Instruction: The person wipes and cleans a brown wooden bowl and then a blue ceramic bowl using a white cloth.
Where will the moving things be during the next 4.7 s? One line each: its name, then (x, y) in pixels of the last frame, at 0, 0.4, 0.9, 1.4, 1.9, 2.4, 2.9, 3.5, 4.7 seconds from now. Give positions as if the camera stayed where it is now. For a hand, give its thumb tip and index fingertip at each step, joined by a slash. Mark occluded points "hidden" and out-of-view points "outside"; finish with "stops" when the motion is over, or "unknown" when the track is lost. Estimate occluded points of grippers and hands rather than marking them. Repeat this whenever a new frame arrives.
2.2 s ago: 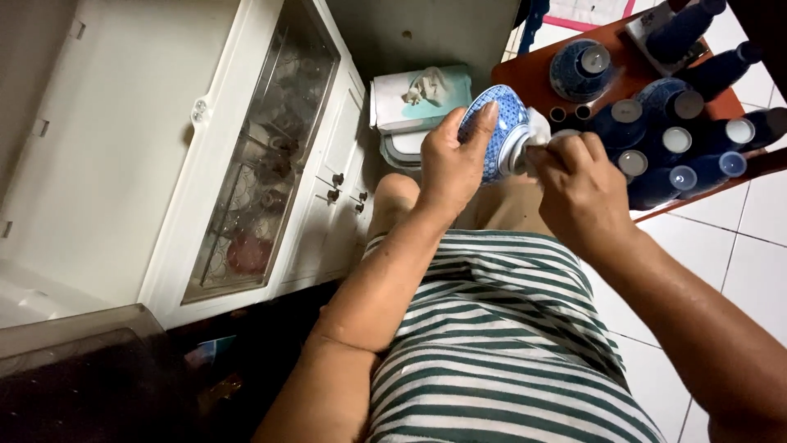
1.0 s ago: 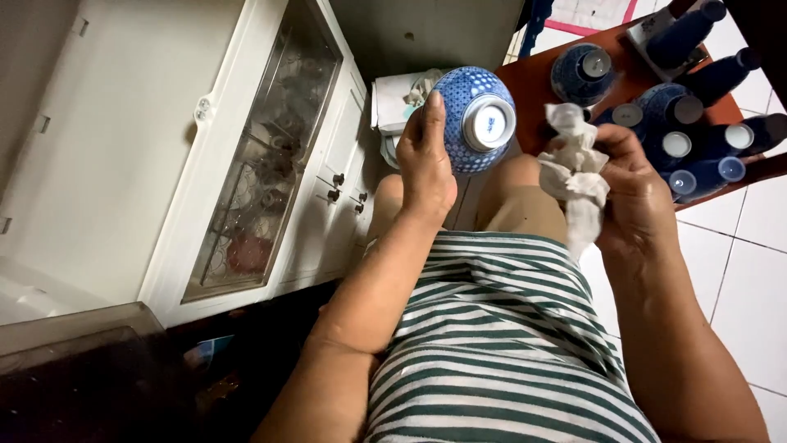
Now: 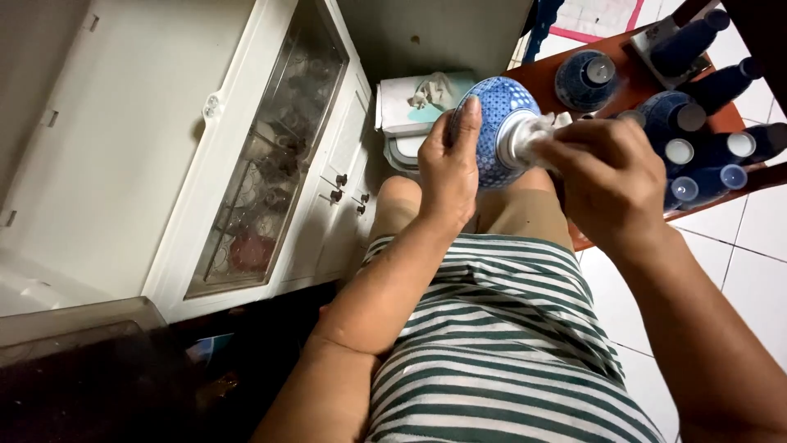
blue patterned ceramic bowl: (500, 130) (503, 138) (505, 143) (501, 140) (502, 133) (499, 124) (503, 109) (510, 111) (496, 143)
crumpled white cloth: (544, 133) (545, 132) (535, 136) (535, 134) (545, 131) (546, 125) (536, 144) (537, 157) (558, 145)
right hand: (537, 152)/(539, 144) (550, 150)/(555, 144) (542, 168)/(521, 148) (539, 168)/(521, 151) (550, 165)/(528, 147) (550, 152)/(535, 135) (543, 164)/(533, 141) (543, 182)/(533, 158) (572, 153)/(558, 142)

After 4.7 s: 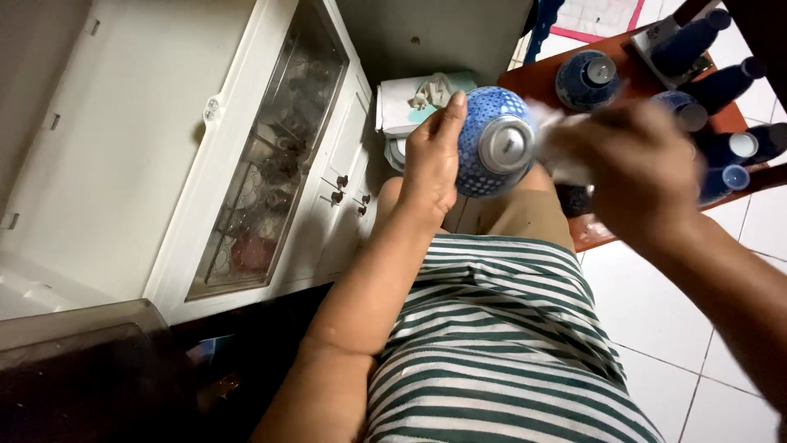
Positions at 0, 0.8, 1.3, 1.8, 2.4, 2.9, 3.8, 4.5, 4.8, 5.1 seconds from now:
blue patterned ceramic bowl: (494, 140) (494, 135) (492, 132) (496, 124) (498, 114) (506, 130) (521, 138) (513, 139) (516, 138) (518, 129)
crumpled white cloth: (556, 141) (526, 129) (528, 123) (554, 121) (531, 174) (627, 131) (539, 99) (520, 97) (512, 111) (574, 118)
left hand: (457, 96)/(473, 109) (460, 95)/(477, 120) (465, 96)/(474, 123) (479, 99)/(482, 128) (479, 101)/(480, 121) (452, 93)/(465, 92) (499, 124)/(505, 128) (492, 119)/(500, 122) (491, 123)/(494, 133) (457, 118)/(483, 121)
right hand: (570, 149)/(555, 138) (527, 158)/(508, 145) (524, 157)/(511, 146) (544, 158)/(529, 136) (540, 160)/(529, 151) (646, 127)/(645, 82) (556, 127)/(555, 114) (552, 115)/(561, 101) (550, 117)/(555, 105) (573, 99)/(569, 89)

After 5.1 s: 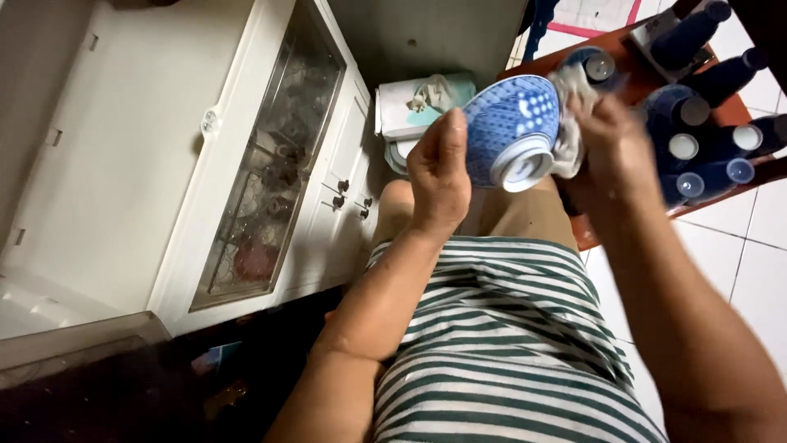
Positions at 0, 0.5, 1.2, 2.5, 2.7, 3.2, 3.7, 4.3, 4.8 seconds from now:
blue patterned ceramic bowl: (514, 129) (530, 163) (519, 141) (512, 129) (510, 145) (514, 136) (513, 154) (502, 138) (509, 151)
crumpled white cloth: (571, 117) (566, 115) (550, 76) (495, 115) (521, 101) (487, 145) (516, 91) (517, 95) (507, 106)
left hand: (453, 120)/(480, 122) (537, 209)/(536, 171) (522, 176)/(529, 154) (517, 183)/(520, 166) (519, 184)/(524, 165) (515, 188)/(509, 172) (516, 188)/(519, 165) (497, 185)/(509, 154) (509, 188)/(513, 164)
right hand: (569, 99)/(565, 88) (568, 115)/(571, 106) (573, 135)/(564, 79) (521, 131)/(517, 117) (545, 131)/(528, 117) (520, 169)/(494, 159) (542, 123)/(530, 115) (536, 137)/(519, 134) (544, 117)/(529, 108)

